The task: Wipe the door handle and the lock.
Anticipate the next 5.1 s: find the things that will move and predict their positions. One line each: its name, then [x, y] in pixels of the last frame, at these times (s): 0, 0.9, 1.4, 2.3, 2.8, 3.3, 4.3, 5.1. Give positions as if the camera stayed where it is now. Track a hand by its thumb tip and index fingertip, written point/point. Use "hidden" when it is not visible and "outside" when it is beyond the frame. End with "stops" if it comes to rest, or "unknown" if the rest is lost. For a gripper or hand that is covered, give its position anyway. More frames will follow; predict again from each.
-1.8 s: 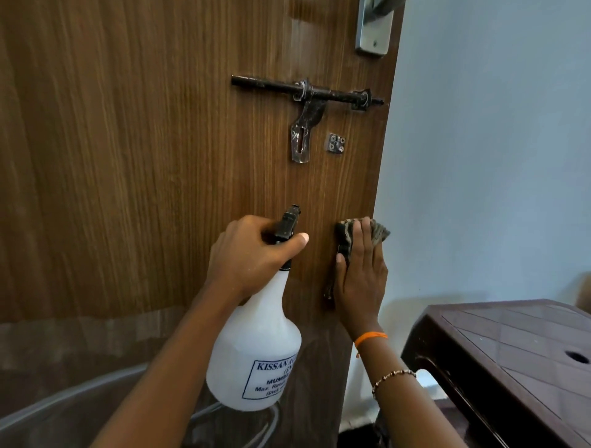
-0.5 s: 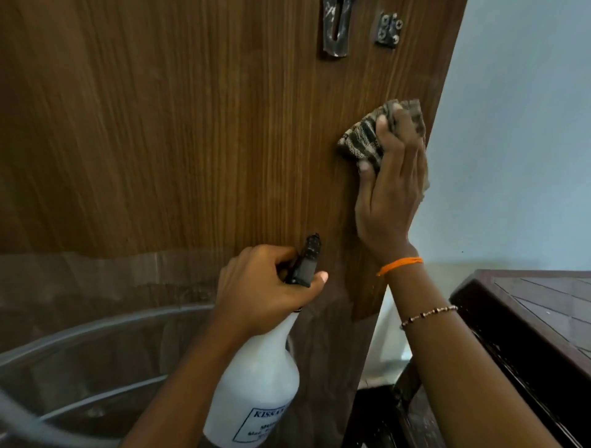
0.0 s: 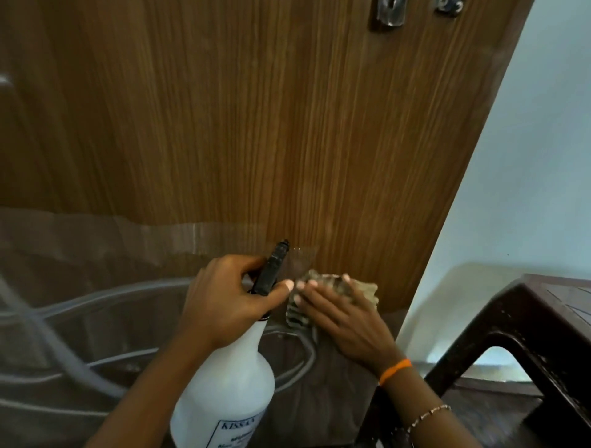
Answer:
white spray bottle with black nozzle: [231, 374] [178, 388] [102, 436] [35, 431] [20, 437] outside outside outside
checked cleaning cloth: [331, 297] [285, 255] [258, 249] [217, 299] [187, 217] [150, 225] [66, 235] [29, 229]
left hand: [288, 281]/[265, 295] [231, 281]/[220, 296] [190, 308]/[151, 335] [99, 326]/[105, 336] [73, 319]/[98, 333] [47, 311]/[65, 323] outside outside
right hand: [316, 311]/[298, 286] [273, 276]/[248, 254] [245, 271]/[216, 246] [229, 314]/[179, 301] [194, 235]/[160, 200] [162, 238]/[122, 215] [76, 259]/[27, 231] [44, 250]/outside

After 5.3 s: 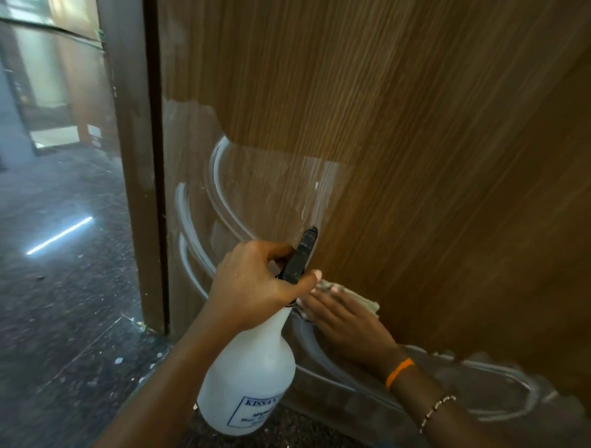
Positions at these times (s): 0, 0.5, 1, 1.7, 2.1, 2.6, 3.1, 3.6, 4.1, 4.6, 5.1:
white spray bottle with black nozzle: [254, 351] [258, 340] [241, 329] [219, 313] [215, 314] [184, 311] [182, 305] [177, 305] [158, 300] [154, 298] [150, 302]
checked cleaning cloth: [334, 300] [389, 141] [319, 287] [293, 293] [315, 131] [273, 254] [272, 196] [257, 132] [234, 215] [231, 105] [208, 183]
left hand: [319, 271]/[304, 275] [320, 263]/[302, 271] [302, 253]/[282, 272] [271, 243]/[258, 252] [268, 239]/[257, 248] [233, 231]/[215, 250] [231, 224]/[220, 240] [219, 222]/[212, 238] [198, 222]/[187, 236] [184, 221]/[176, 241] [181, 225]/[180, 238]
right hand: [322, 317]/[299, 290] [386, 158]/[374, 111] [317, 297]/[287, 278] [292, 308]/[266, 291] [325, 147]/[312, 106] [280, 266]/[241, 247] [267, 217]/[242, 183] [268, 163]/[245, 116] [222, 232]/[205, 215] [234, 124]/[214, 85] [210, 202]/[189, 182]

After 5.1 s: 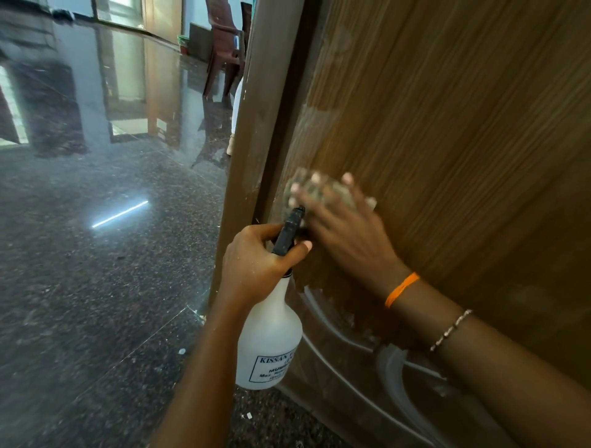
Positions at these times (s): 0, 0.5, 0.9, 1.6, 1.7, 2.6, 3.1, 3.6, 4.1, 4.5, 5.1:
white spray bottle with black nozzle: [271, 319] [262, 316] [261, 323] [240, 341] [238, 343] [306, 409] [344, 436] outside outside outside outside
checked cleaning cloth: [323, 196] [311, 145] [332, 123] [293, 238] [313, 200] [425, 270] [412, 375] [410, 356] [440, 323] [445, 404] [570, 365]
left hand: [309, 241]/[301, 253] [295, 239]/[282, 255] [297, 248]/[286, 262] [270, 269]/[262, 278] [270, 271]/[257, 280] [354, 341]/[341, 352] [392, 369]/[358, 377] [383, 384]/[371, 390] [391, 405]/[372, 410] [432, 428]/[414, 429] [487, 442]/[454, 436]
right hand: [323, 216]/[303, 192] [308, 161]/[288, 133] [334, 151]/[313, 107] [289, 250]/[272, 227] [315, 216]/[297, 185] [438, 284]/[413, 254] [420, 386]/[390, 362] [404, 371]/[387, 346] [444, 341]/[423, 313] [448, 419]/[418, 392] [559, 371]/[542, 347]

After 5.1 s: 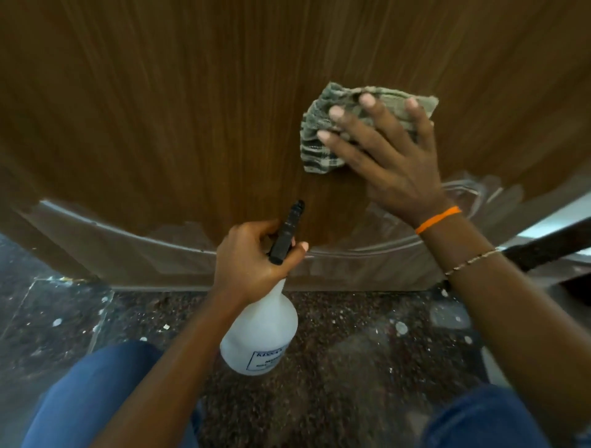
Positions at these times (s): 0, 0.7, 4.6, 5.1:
white spray bottle with black nozzle: [263, 309] [285, 310] [421, 299] [360, 319]
checked cleaning cloth: [360, 125] [390, 173] hidden hidden
left hand: [305, 240]/[291, 249] [328, 248]/[316, 249] [492, 262]/[451, 260] [412, 280]/[395, 277]
right hand: [358, 137]/[330, 119] [380, 191]/[415, 160] unknown

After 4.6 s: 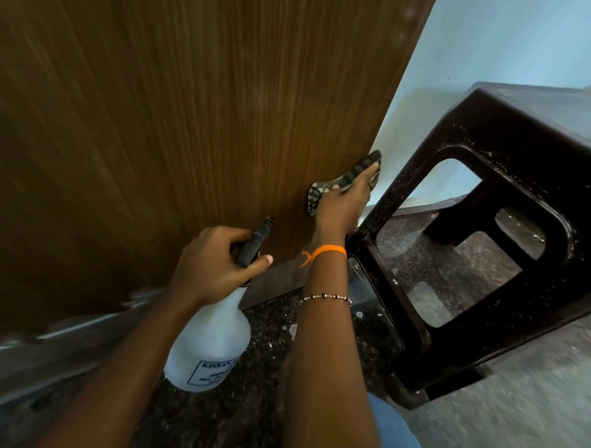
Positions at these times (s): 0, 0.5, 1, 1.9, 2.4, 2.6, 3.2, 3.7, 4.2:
white spray bottle with black nozzle: [214, 323] [197, 358] [155, 390] outside outside outside outside outside outside
checked cleaning cloth: hidden hidden [253, 253] [58, 298] outside outside outside outside outside
left hand: [273, 256]/[252, 263] [247, 292]/[235, 293] [176, 326]/[174, 326] [11, 368]/[17, 389] outside outside outside outside outside

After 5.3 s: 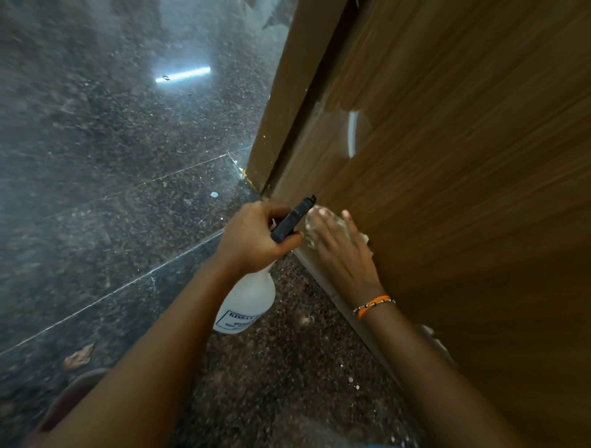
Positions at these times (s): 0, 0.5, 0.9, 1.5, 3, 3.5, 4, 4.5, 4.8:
white spray bottle with black nozzle: [250, 286] [258, 286] [249, 288] [239, 275] [214, 317] [223, 321] [254, 344] [262, 373] [285, 379]
checked cleaning cloth: [332, 228] [345, 177] [373, 106] [317, 172] [276, 204] [324, 270] [375, 238] [335, 284] [388, 349]
left hand: [304, 231]/[290, 240] [306, 232]/[294, 239] [299, 230]/[285, 236] [284, 215]/[272, 224] [258, 258]/[247, 265] [273, 263]/[265, 269] [303, 292]/[293, 297] [321, 328]/[308, 328] [346, 344]/[325, 341]
right hand: [323, 250]/[313, 215] [337, 193]/[327, 158] [371, 129]/[361, 82] [304, 183]/[297, 154] [264, 221]/[263, 206] [319, 282]/[317, 266] [377, 251]/[363, 223] [325, 296]/[318, 277] [382, 359]/[367, 332]

